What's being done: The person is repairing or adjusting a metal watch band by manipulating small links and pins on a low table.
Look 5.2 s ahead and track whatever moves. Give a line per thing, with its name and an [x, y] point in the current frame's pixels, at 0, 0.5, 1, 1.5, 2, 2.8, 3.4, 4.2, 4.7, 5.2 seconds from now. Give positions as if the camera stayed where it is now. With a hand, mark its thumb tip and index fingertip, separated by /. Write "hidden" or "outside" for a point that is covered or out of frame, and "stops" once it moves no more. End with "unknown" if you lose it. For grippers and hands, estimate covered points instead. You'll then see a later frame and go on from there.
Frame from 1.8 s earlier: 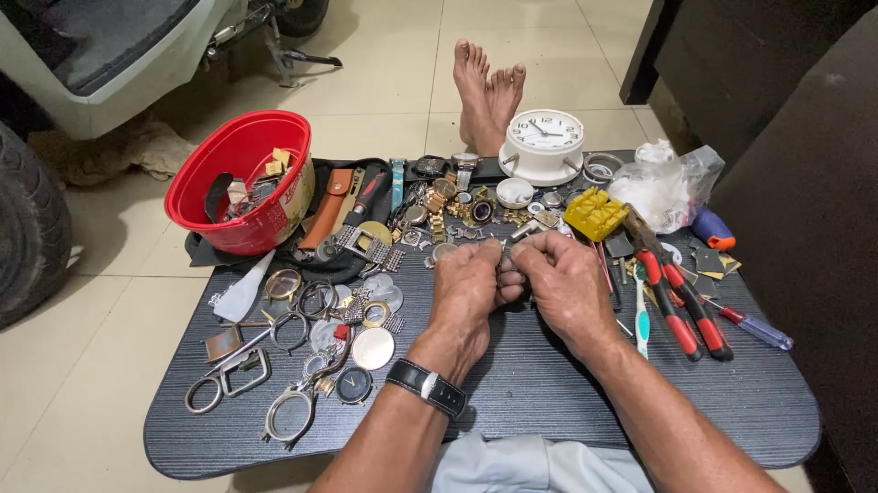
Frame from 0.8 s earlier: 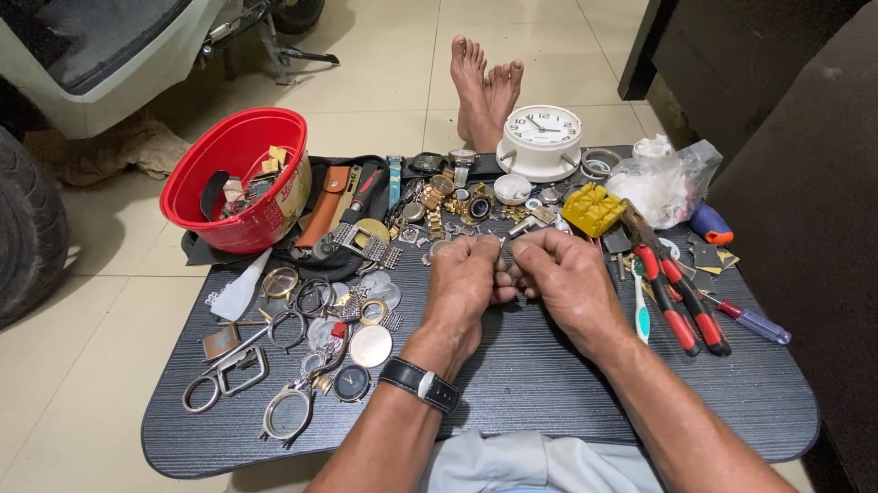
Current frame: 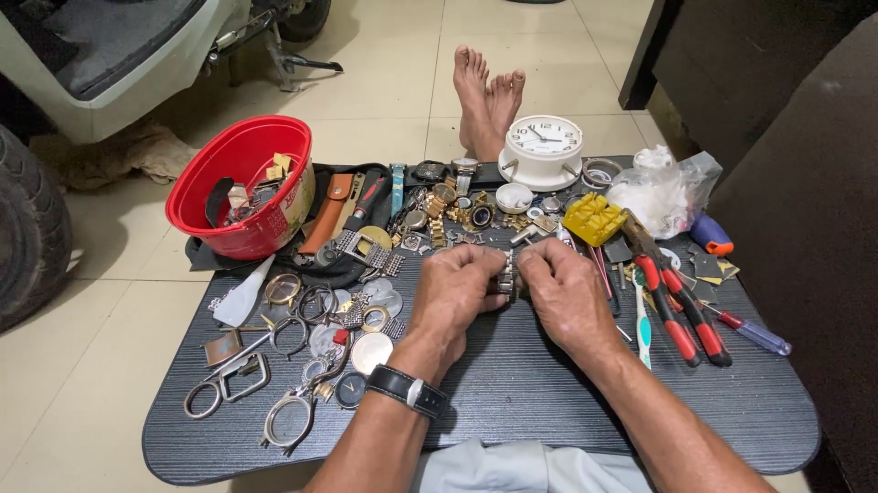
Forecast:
right hand: [527, 261]/[516, 273] [511, 270]/[508, 267] [519, 262]/[511, 266] [521, 255]/[513, 258] [518, 253]/[514, 257] [520, 254]/[515, 257] [523, 238]/[520, 254] [519, 241]/[516, 256] [513, 249]/[507, 255] [514, 244]/[515, 247]

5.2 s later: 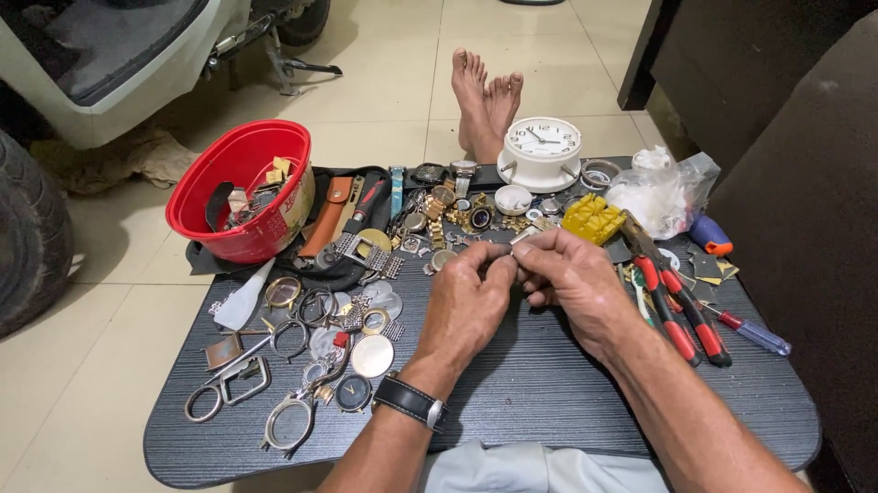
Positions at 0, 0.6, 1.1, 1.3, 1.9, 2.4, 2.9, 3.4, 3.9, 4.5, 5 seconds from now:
silver metal watch band: [513, 267] [505, 268] [496, 273] [495, 274] [493, 274] [491, 274] [492, 274] [490, 277] [506, 267] stops
small metal hammer: [525, 234] [525, 234] [525, 234] [525, 234] [544, 232] [534, 262] [531, 259] [526, 263] [534, 245] [550, 253] [555, 248]
left hand: [508, 265]/[518, 260] [497, 263]/[507, 271] [502, 276]/[500, 274] [501, 281]/[502, 272] [498, 280]/[499, 277] [493, 278]/[492, 276] [495, 276]/[493, 278] [498, 280]/[495, 279] [504, 271]/[507, 266] [504, 276]/[509, 247] [516, 270]/[517, 257]
right hand: [513, 246]/[515, 249] [510, 255]/[509, 259] [592, 244]/[605, 233] [576, 257]/[576, 252] [551, 250]/[565, 261] [550, 291]/[548, 283] [544, 286]/[545, 287] [544, 289]/[534, 298] [517, 261]/[525, 268] [520, 266]/[534, 251] [529, 259]/[543, 248]

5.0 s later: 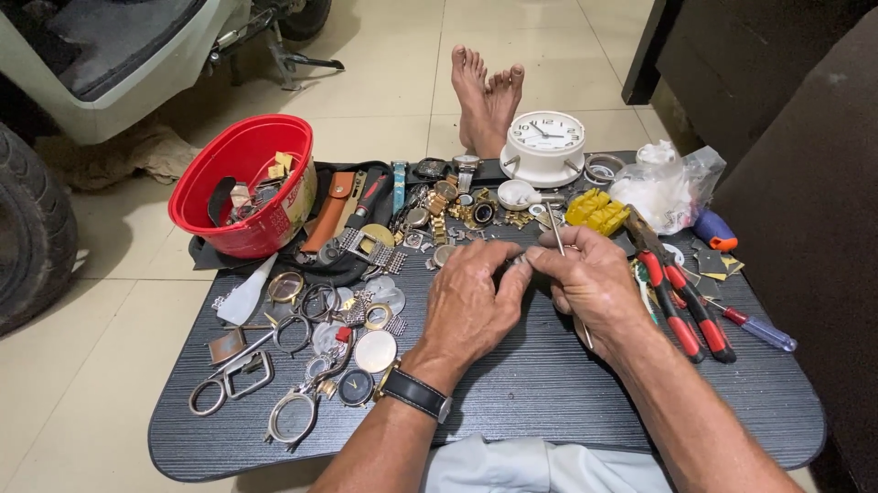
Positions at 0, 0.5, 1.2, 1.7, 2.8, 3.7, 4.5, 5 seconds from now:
silver metal watch band: [513, 262] [513, 264] [490, 249] [501, 262] [467, 255] [460, 260] [412, 247] [413, 244]
small metal hammer: [558, 242] [535, 237] [542, 263] [581, 288] stops
left hand: [519, 265]/[520, 251] [495, 252]/[511, 250] [507, 254]/[494, 234] [493, 271]/[485, 227] [456, 260]/[468, 261] [448, 258]/[461, 261] [404, 248]/[415, 247] [403, 251]/[414, 250]
right hand: [532, 254]/[547, 242] [521, 258]/[523, 252] [554, 281]/[546, 263] [500, 257]/[507, 247] [505, 247]/[501, 242] [487, 244]/[476, 217] [469, 267]/[449, 243] [469, 276]/[433, 248]

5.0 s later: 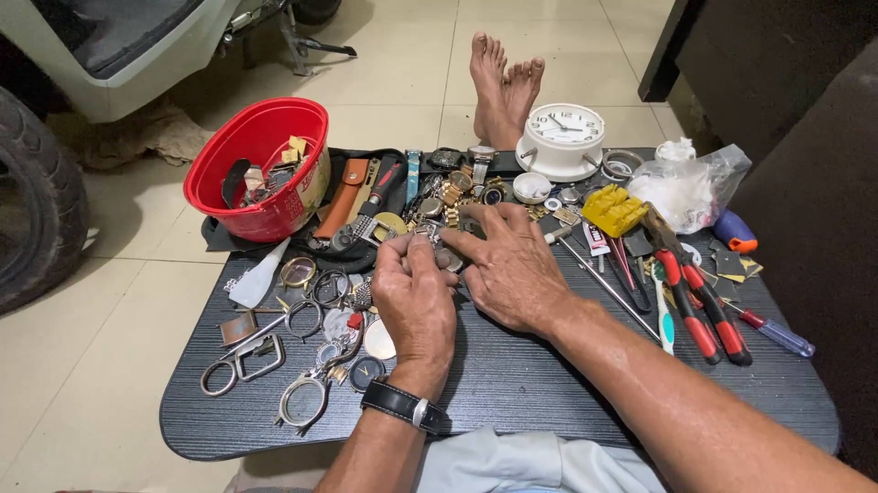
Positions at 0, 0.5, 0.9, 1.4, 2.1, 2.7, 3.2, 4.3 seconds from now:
silver metal watch band: [427, 233] [429, 235] [429, 232] [427, 233] [434, 234] [439, 234] [461, 239] [463, 242]
left hand: [416, 239]/[427, 240] [423, 240]/[433, 243] [426, 239]/[436, 241] [423, 241]/[434, 242] [429, 240]/[439, 238] [434, 241]/[448, 239] [454, 245]/[467, 247] [457, 250]/[468, 251]
right hand: [481, 268]/[445, 238] [496, 283]/[462, 250] [490, 283]/[457, 249] [483, 278]/[453, 248] [499, 284]/[475, 238] [528, 258]/[514, 223] [505, 265]/[500, 257] [518, 227]/[520, 214]

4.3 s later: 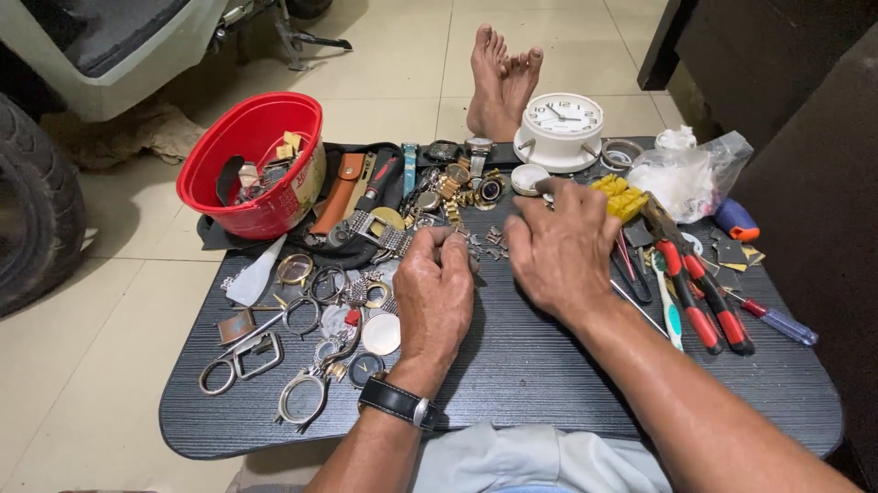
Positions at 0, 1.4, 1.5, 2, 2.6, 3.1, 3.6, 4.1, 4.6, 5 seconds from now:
gold watch with black dial: [490, 189] [489, 180] [491, 181] [503, 177] [517, 172] stops
small white round dish: [530, 178] [521, 174] [521, 172] [529, 177] [538, 182] [541, 184] [544, 186] stops
right hand: [515, 218]/[517, 206] [505, 210]/[497, 190] [509, 209]/[508, 187] [517, 179]/[519, 173] [517, 235]/[499, 220] [512, 210]/[497, 193] [504, 223]/[494, 207] [509, 258]/[498, 245] [520, 249]/[518, 240] [523, 249]/[516, 245]

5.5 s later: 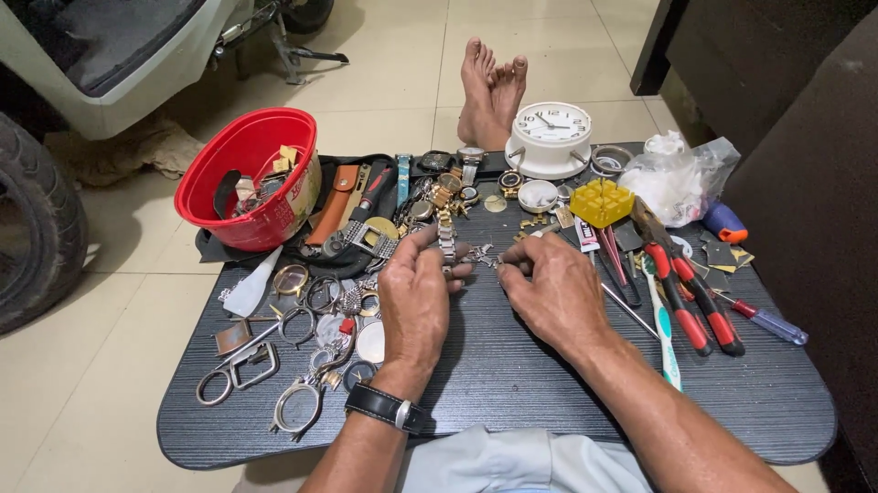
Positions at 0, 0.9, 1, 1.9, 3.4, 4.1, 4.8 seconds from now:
silver metal watch band: [446, 240] [486, 274] [486, 277] [482, 301] hidden hidden [495, 264]
left hand: [429, 255]/[437, 229] [481, 286]/[491, 262] [490, 297]/[512, 282] [443, 276]/[421, 258] [464, 257]/[474, 247] [471, 258]/[477, 236] [484, 267]/[486, 256]

